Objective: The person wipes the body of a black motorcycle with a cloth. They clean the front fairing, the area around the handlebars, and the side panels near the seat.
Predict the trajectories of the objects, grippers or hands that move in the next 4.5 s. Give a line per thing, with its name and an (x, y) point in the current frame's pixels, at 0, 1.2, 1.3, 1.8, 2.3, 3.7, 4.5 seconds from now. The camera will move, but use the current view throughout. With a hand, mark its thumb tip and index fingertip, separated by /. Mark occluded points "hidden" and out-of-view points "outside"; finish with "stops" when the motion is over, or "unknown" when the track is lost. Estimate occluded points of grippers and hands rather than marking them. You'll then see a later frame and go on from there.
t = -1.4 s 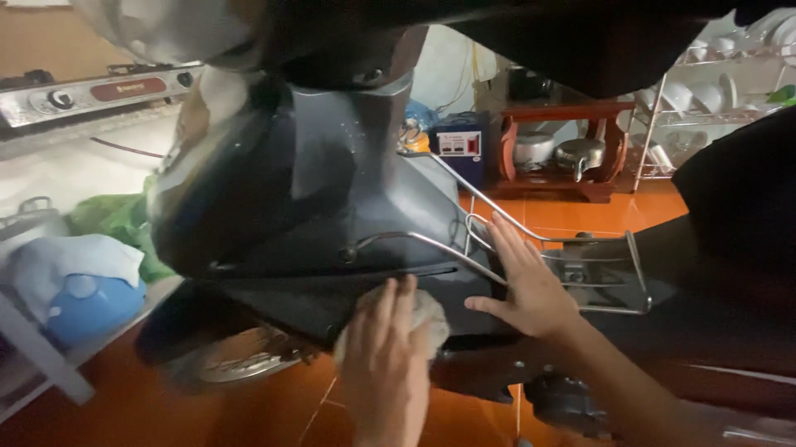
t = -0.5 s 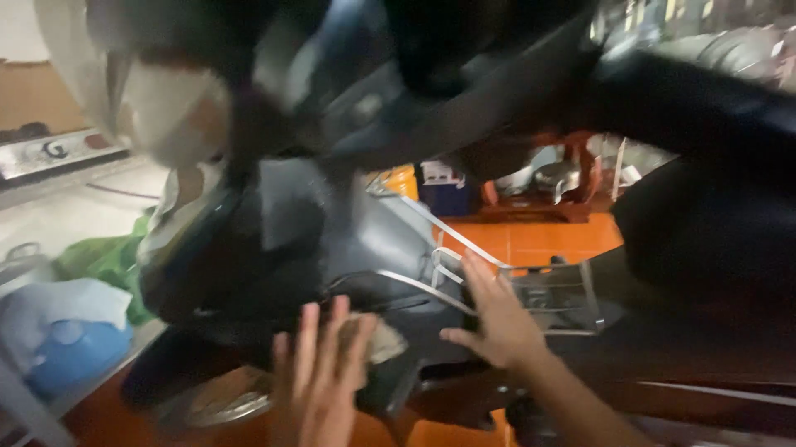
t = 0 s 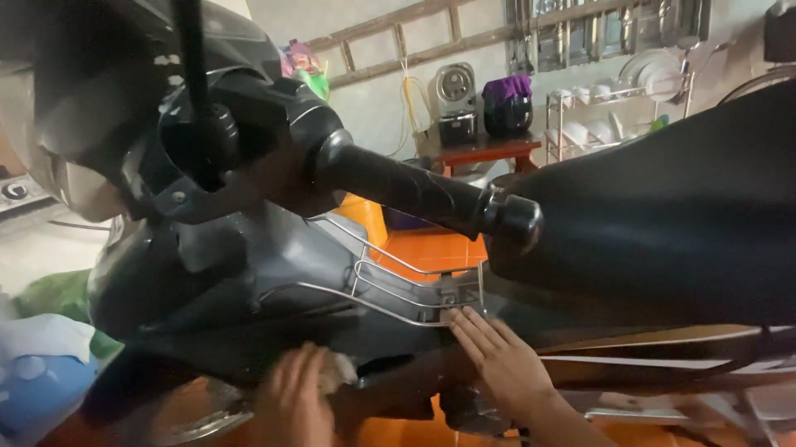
crumpled grey cloth: (328, 371) (550, 317) (550, 320) (549, 322) (594, 325) (527, 320) (619, 340)
left hand: (312, 390)/(321, 349) (564, 339)/(577, 315) (566, 338)/(547, 302) (563, 334)/(542, 297) (601, 346)/(592, 305) (536, 341)/(522, 297) (620, 365)/(617, 314)
right hand: (467, 382)/(450, 323) (624, 323)/(669, 259) (616, 328)/(665, 256) (619, 344)/(665, 260) (629, 354)/(671, 267) (642, 364)/(679, 276) (657, 366)/(667, 279)

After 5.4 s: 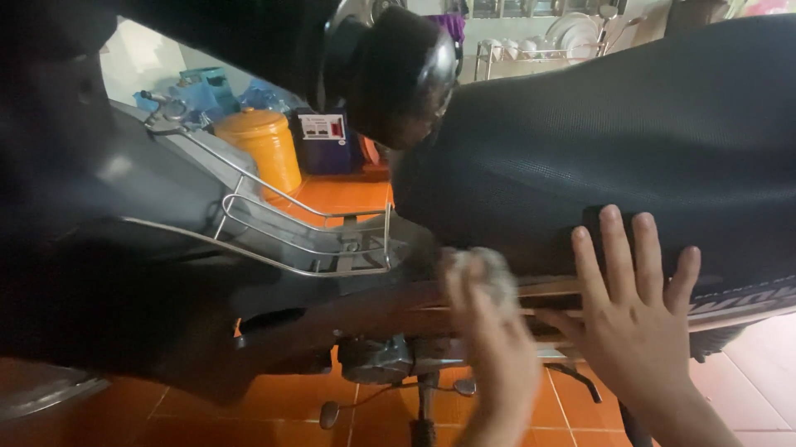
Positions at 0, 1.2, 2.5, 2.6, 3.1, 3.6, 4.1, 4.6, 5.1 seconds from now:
crumpled grey cloth: (485, 281) (515, 296) (482, 300) (433, 287) (457, 293) (431, 275) (415, 304) (487, 307) (457, 305)
left hand: (502, 304)/(478, 252) (521, 282)/(531, 285) (475, 317)/(489, 280) (439, 316)/(436, 267) (459, 309)/(463, 275) (431, 272)/(440, 250) (412, 329)/(421, 283) (500, 324)/(502, 295) (445, 285)/(448, 271)
right hand: (535, 310)/(581, 231) (576, 301)/(579, 234) (537, 314)/(583, 234) (538, 313)/(582, 233) (533, 310)/(578, 231) (534, 316)/(580, 232) (537, 315)/(585, 234) (532, 310)/(582, 234) (532, 309)/(584, 237)

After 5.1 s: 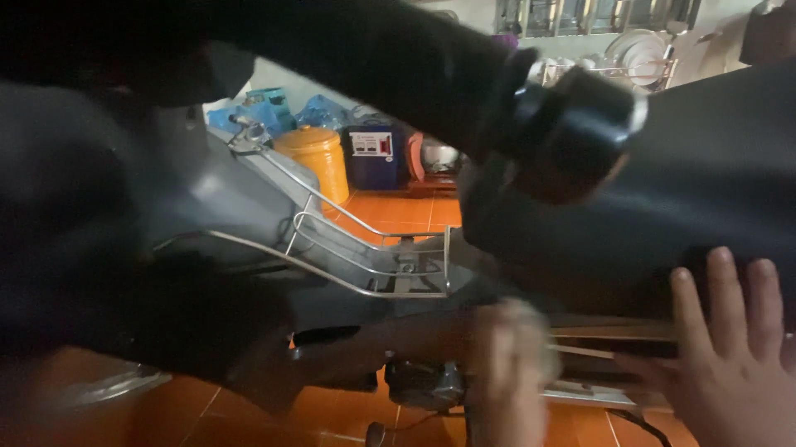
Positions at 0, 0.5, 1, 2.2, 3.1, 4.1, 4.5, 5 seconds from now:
crumpled grey cloth: (525, 338) (437, 334) (419, 329) (439, 326) (536, 334) (438, 331) (504, 337) (543, 345)
left hand: (516, 316)/(513, 299) (447, 369)/(438, 313) (425, 357)/(422, 312) (435, 351)/(450, 310) (539, 370)/(546, 318) (447, 370)/(439, 310) (517, 358)/(509, 310) (557, 369)/(562, 328)
right hand: (614, 350)/(682, 276) (624, 371)/(683, 271) (612, 352)/(667, 267) (607, 355)/(659, 271) (614, 350)/(666, 268) (612, 353)/(658, 266) (608, 353)/(659, 270) (609, 355)/(663, 271)

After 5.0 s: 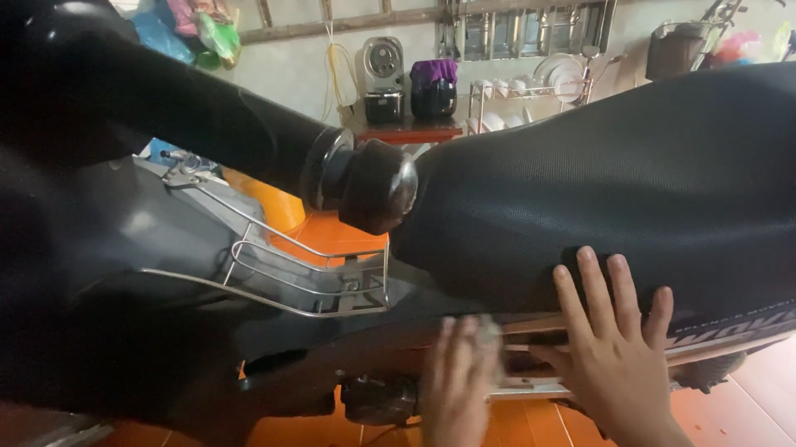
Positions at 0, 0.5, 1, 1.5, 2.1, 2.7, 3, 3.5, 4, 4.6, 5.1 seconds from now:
crumpled grey cloth: (479, 348) (488, 345) (421, 353) (367, 352) (353, 356) (369, 353) (511, 344) (491, 360) (393, 354) (388, 349) (400, 351)
left hand: (494, 368)/(493, 330) (502, 360)/(494, 321) (453, 334)/(430, 289) (377, 383)/(369, 332) (361, 393)/(355, 332) (377, 389)/(372, 331) (530, 371)/(526, 346) (482, 329)/(487, 335) (409, 388)/(390, 328) (400, 380)/(383, 322) (393, 386)/(407, 332)

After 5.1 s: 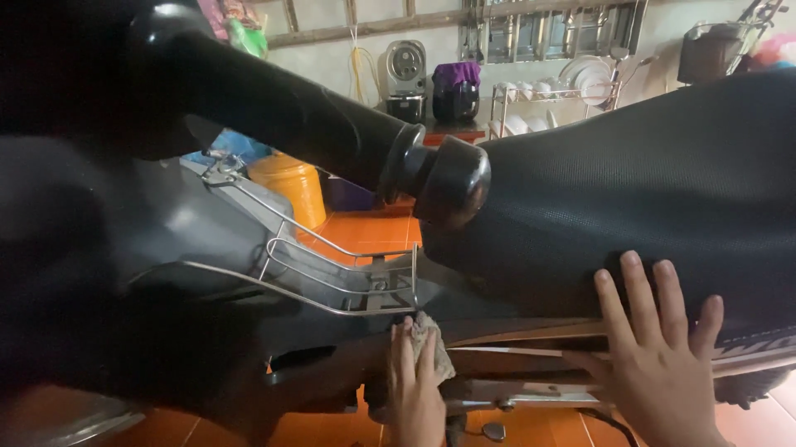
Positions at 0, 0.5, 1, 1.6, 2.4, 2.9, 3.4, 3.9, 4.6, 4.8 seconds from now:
crumpled grey cloth: (427, 348) (455, 349) (487, 339) (480, 334) (502, 332) (520, 330) (604, 347) (563, 347) (598, 355) (512, 354)
left hand: (419, 382)/(434, 329) (461, 336)/(448, 320) (516, 361)/(488, 308) (497, 360)/(491, 307) (499, 351)/(507, 312) (526, 333)/(528, 300) (609, 368)/(631, 332) (589, 373)/(581, 323) (631, 384)/(629, 335) (516, 380)/(526, 341)
right hand: (564, 355)/(603, 277) (559, 353)/(591, 274) (554, 350)/(584, 274) (560, 351)/(587, 275) (607, 363)/(667, 293) (649, 371)/(711, 299) (645, 372)/(707, 298) (643, 374)/(719, 304) (653, 379)/(727, 305) (650, 381)/(726, 304)

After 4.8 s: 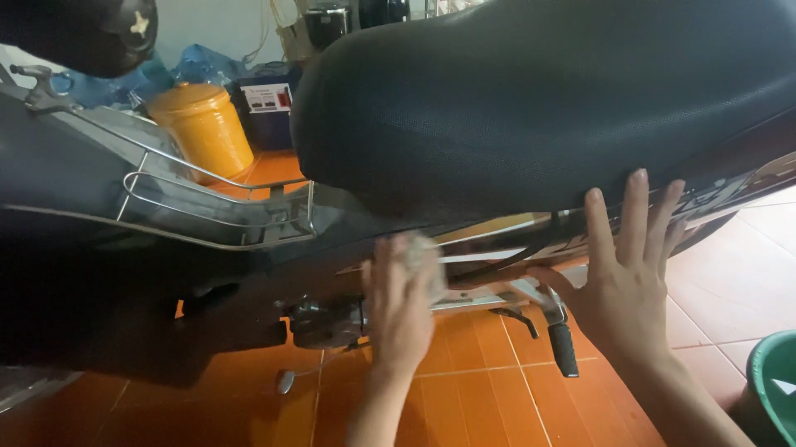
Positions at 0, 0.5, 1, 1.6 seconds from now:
crumpled grey cloth: (415, 267) (458, 258) (489, 253) (465, 256)
left hand: (422, 291)/(426, 253) (474, 282)/(473, 233) (515, 280)/(514, 234) (497, 273)/(473, 229)

